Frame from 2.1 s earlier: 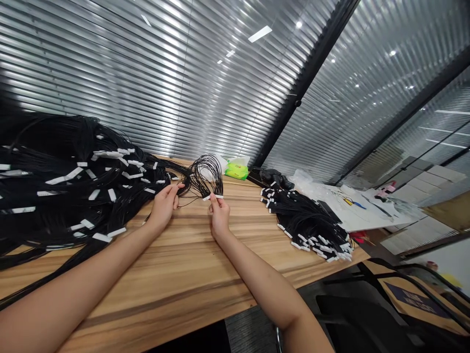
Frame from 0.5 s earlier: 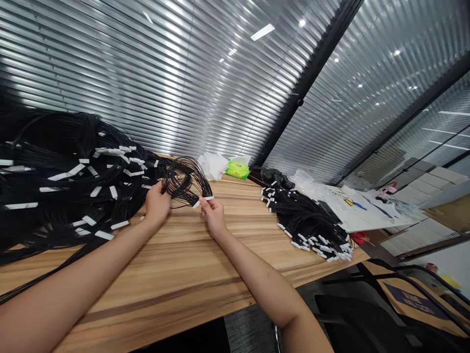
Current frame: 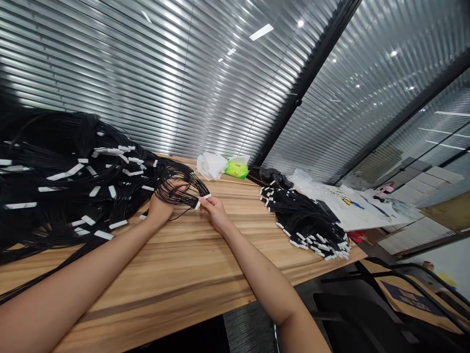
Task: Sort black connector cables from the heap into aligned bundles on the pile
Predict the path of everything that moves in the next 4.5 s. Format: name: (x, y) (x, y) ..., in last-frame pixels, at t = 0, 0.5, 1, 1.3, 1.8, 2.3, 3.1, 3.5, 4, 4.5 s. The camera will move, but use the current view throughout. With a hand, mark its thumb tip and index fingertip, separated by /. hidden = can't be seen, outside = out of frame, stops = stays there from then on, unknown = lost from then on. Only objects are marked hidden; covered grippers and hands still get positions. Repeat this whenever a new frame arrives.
black wire bundle with white connectors: (182, 183) (184, 183) (180, 185) (181, 186) (184, 194) (182, 192) (180, 191) (178, 191) (183, 185) (195, 177)
left hand: (184, 186)/(188, 184) (186, 187)/(189, 187) (188, 190)/(191, 188) (189, 190)/(192, 192) (197, 202)/(199, 201) (192, 192)/(194, 195) (194, 195)/(193, 198) (193, 195)/(194, 197) (188, 193)/(193, 188) (188, 192)/(188, 184)
right hand: (199, 198)/(199, 204) (204, 196)/(203, 202) (199, 199)/(197, 205) (198, 201)/(196, 206) (204, 202)/(199, 203) (200, 205)/(196, 206) (199, 204)/(197, 208) (196, 204)/(195, 208) (202, 197)/(201, 202) (209, 191)/(208, 197)

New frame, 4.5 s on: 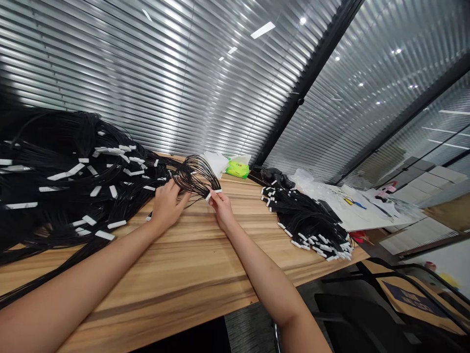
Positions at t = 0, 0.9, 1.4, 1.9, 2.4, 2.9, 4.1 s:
black wire bundle with white connectors: (197, 176) (202, 176) (201, 177) (198, 177) (198, 178) (208, 175) (188, 181)
left hand: (190, 192)/(190, 184) (193, 194)/(194, 193) (194, 194)/(194, 191) (194, 195)/(194, 193) (195, 196)/(194, 196) (194, 195)/(188, 206) (184, 188)/(187, 183)

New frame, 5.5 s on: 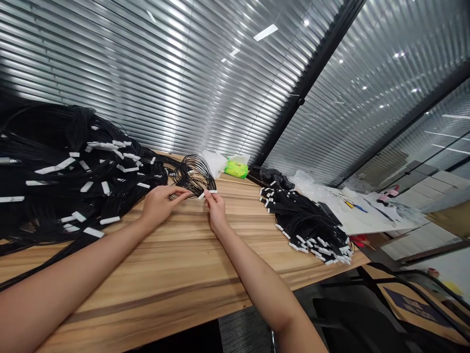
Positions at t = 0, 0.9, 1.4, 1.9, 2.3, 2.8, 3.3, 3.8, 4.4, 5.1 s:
black wire bundle with white connectors: (195, 176) (195, 179) (204, 175) (197, 174) (185, 182) (178, 185) (180, 184) (198, 179) stops
left hand: (189, 194)/(188, 193) (192, 196)/(191, 195) (191, 199)/(192, 198) (180, 188)/(181, 186) (178, 188)/(181, 185) (184, 186)/(187, 185) (184, 189)/(189, 187) (192, 195)/(190, 196) (192, 197)/(191, 198) (194, 198)/(194, 199)
right hand: (206, 190)/(204, 196) (205, 191)/(203, 197) (214, 188)/(211, 193) (209, 190)/(208, 196) (198, 196)/(197, 203) (195, 199)/(194, 206) (197, 197)/(198, 207) (207, 193)/(206, 202) stops

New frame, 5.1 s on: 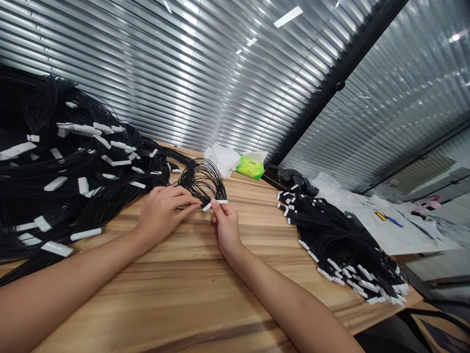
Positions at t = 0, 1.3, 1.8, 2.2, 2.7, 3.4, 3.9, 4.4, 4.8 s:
black wire bundle with white connectors: (202, 182) (211, 178) (206, 177) (202, 179) (199, 182) (202, 181) (204, 182) (211, 177) (208, 177)
left hand: (198, 204)/(199, 203) (186, 192)/(187, 195) (184, 189)/(188, 187) (181, 185)/(186, 182) (180, 185)/(184, 184) (184, 191)/(180, 178) (195, 201)/(196, 201) (190, 197)/(186, 211) (188, 191)/(190, 190)
right hand: (213, 198)/(210, 209) (222, 196)/(221, 204) (219, 198)/(217, 207) (216, 199)/(215, 210) (215, 199)/(213, 211) (216, 198)/(214, 208) (215, 199)/(213, 210) (223, 196)/(222, 206) (219, 197)/(218, 208)

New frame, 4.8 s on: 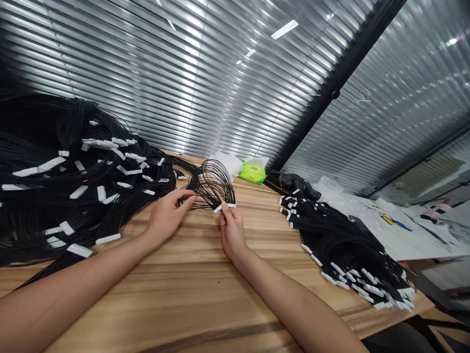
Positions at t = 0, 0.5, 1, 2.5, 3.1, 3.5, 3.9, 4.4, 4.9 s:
black wire bundle with white connectors: (212, 183) (206, 188) (209, 185) (206, 189) (205, 185) (201, 187) (213, 183) (206, 184) (202, 187)
left hand: (195, 197)/(196, 196) (195, 199)/(196, 199) (203, 206)/(198, 203) (204, 209)/(204, 209) (204, 208)/(201, 208) (203, 210)/(199, 213) (204, 211)/(200, 217) (183, 194)/(185, 184) (189, 191)/(192, 189)
right hand: (223, 202)/(223, 212) (217, 204)/(216, 214) (221, 203)/(218, 211) (217, 204)/(217, 216) (215, 200)/(212, 209) (213, 203)/(211, 211) (225, 201)/(226, 210) (220, 204)/(220, 215) (217, 205)/(213, 214)

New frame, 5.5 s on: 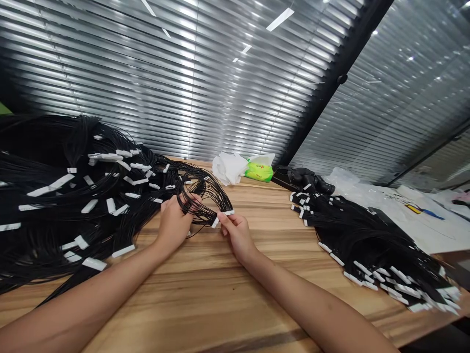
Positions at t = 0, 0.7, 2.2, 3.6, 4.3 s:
black wire bundle with white connectors: (203, 197) (214, 191) (214, 192) (205, 189) (200, 197)
left hand: (196, 201)/(199, 200) (208, 208)/(207, 209) (211, 211)/(211, 212) (195, 201)/(189, 202) (187, 195)/(192, 195)
right hand: (218, 212)/(216, 219) (229, 205)/(226, 216) (226, 206)/(225, 216) (227, 208)/(230, 217) (224, 212)/(227, 220)

